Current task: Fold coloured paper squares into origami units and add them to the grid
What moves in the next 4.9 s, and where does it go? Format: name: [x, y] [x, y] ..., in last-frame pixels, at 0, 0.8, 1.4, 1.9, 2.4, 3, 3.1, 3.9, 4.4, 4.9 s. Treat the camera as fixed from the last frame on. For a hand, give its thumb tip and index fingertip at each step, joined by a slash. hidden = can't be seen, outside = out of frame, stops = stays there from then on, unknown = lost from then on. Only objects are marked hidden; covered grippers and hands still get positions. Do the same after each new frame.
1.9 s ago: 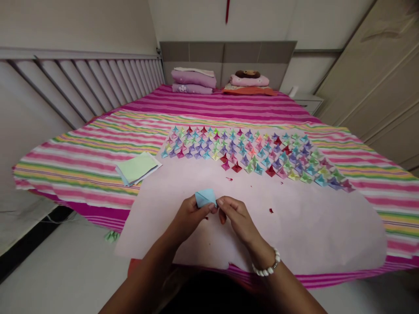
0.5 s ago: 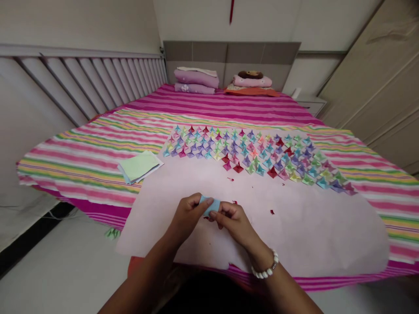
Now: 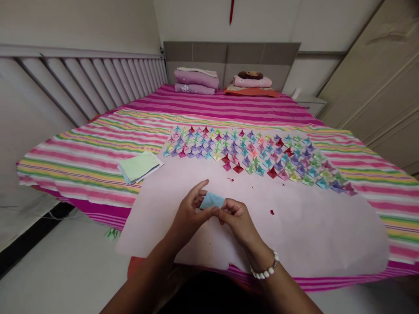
left hand: [216, 206]/[210, 192] [210, 205]/[209, 201] [213, 206]/[212, 203] [214, 210]/[217, 207] [216, 210]/[215, 210] [210, 207]/[211, 199] [209, 207]/[211, 199] [213, 207]/[211, 202] [214, 211]/[213, 200] [212, 207]/[215, 205]
right hand: [211, 210]/[219, 215] [220, 204]/[220, 190] [218, 211]/[216, 201] [222, 208]/[221, 206] [217, 208]/[218, 207] [217, 206]/[218, 199] [218, 206]/[217, 197] [217, 203]/[218, 203] [217, 208]/[219, 193] [216, 207]/[216, 197]

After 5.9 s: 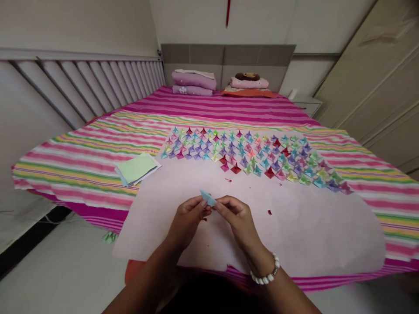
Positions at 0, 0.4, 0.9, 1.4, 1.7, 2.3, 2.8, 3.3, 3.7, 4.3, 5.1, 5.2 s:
light blue origami paper: [208, 199] [214, 208] [213, 207] [216, 209] [221, 207] [214, 203] [213, 207] [213, 202] [213, 203] [211, 209] [212, 206] [212, 205]
left hand: [209, 201]/[212, 199] [211, 207]/[213, 203] [211, 204]/[211, 200] [211, 208]/[213, 202] [213, 214]/[222, 206] [211, 204]/[210, 204] [211, 201]/[209, 211] [212, 205]/[208, 198] [212, 206]/[207, 204] [215, 214]/[210, 211] [213, 208]/[212, 211] [215, 211]/[209, 212]
right hand: [217, 203]/[214, 205] [216, 203]/[216, 211] [213, 208]/[212, 207] [219, 206]/[215, 204] [221, 204]/[219, 202] [212, 210]/[212, 207] [208, 213]/[209, 218] [212, 207]/[213, 212] [215, 208]/[218, 198] [212, 213]/[216, 208] [216, 211]/[216, 208] [217, 211]/[215, 208]

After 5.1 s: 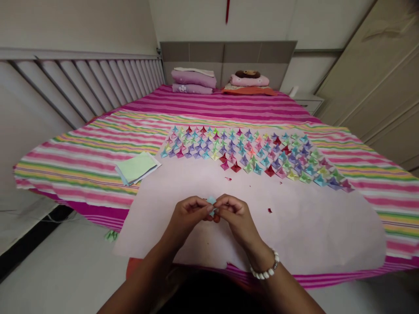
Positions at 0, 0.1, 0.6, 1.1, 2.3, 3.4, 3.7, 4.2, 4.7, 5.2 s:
light blue origami paper: [211, 204] [211, 203] [214, 206] [213, 204] [215, 198] [221, 183] [221, 177] [214, 173] [211, 171] [210, 174]
left hand: [212, 206]/[211, 209] [214, 209]/[208, 211] [209, 208]/[213, 205] [210, 208]/[213, 201] [216, 200]/[215, 195] [216, 182]/[216, 178] [217, 179]/[219, 179] [211, 172]/[214, 172] stops
right hand: [215, 209]/[215, 207] [216, 209]/[214, 207] [213, 209]/[217, 203] [214, 207]/[216, 200] [217, 199]/[214, 202] [225, 181]/[230, 187] [224, 174]/[227, 181] [218, 171]/[217, 170] [216, 169]/[213, 171] [214, 173]/[212, 173]

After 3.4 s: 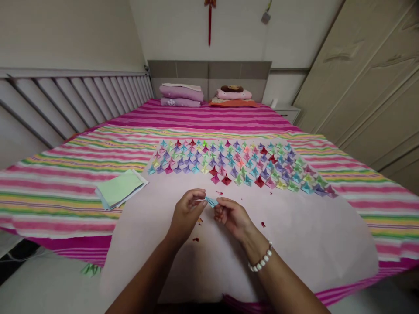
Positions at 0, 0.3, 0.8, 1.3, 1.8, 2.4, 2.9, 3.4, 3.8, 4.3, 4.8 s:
light blue origami paper: [211, 201] [211, 194] [204, 189] [202, 187] [201, 189] [202, 188] [203, 188] [203, 185] [206, 178] stops
left hand: [206, 200]/[206, 196] [207, 197]/[209, 196] [201, 188]/[205, 188] [200, 184]/[204, 185] [201, 187]/[203, 187] [196, 190]/[202, 187] [200, 190]/[204, 187] [199, 189]/[202, 181] [199, 189]/[201, 178] [202, 191]/[203, 180] [205, 186]/[204, 179]
right hand: [216, 199]/[221, 205] [214, 191]/[218, 198] [208, 187]/[207, 185] [206, 184]/[204, 187] [205, 187]/[203, 188] [209, 190]/[204, 189] [208, 190]/[202, 188] [209, 190]/[203, 188] [208, 185]/[205, 183] [212, 182]/[210, 178] [214, 181]/[213, 180]

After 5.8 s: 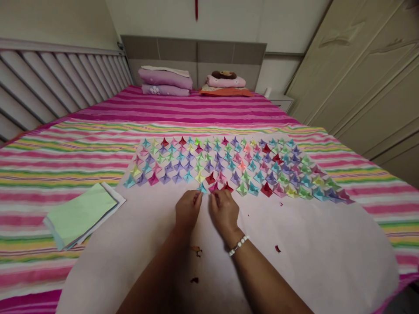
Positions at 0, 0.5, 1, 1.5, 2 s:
left hand: [200, 194]/[201, 194] [200, 194]/[202, 191] [168, 189]/[169, 187] [133, 168]/[130, 172] [182, 218]/[180, 205]
right hand: [214, 194]/[212, 193] [215, 193]/[213, 189] [245, 191]/[244, 188] [320, 168]/[316, 171] [273, 232]/[266, 220]

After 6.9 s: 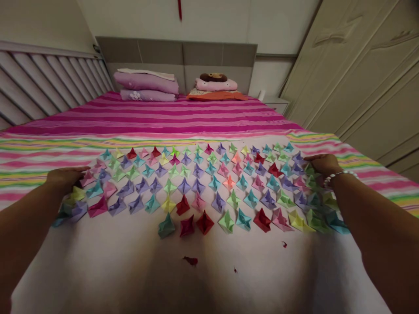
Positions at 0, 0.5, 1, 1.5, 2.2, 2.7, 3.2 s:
large pale pink backing sheet: [219, 262] [226, 277] stops

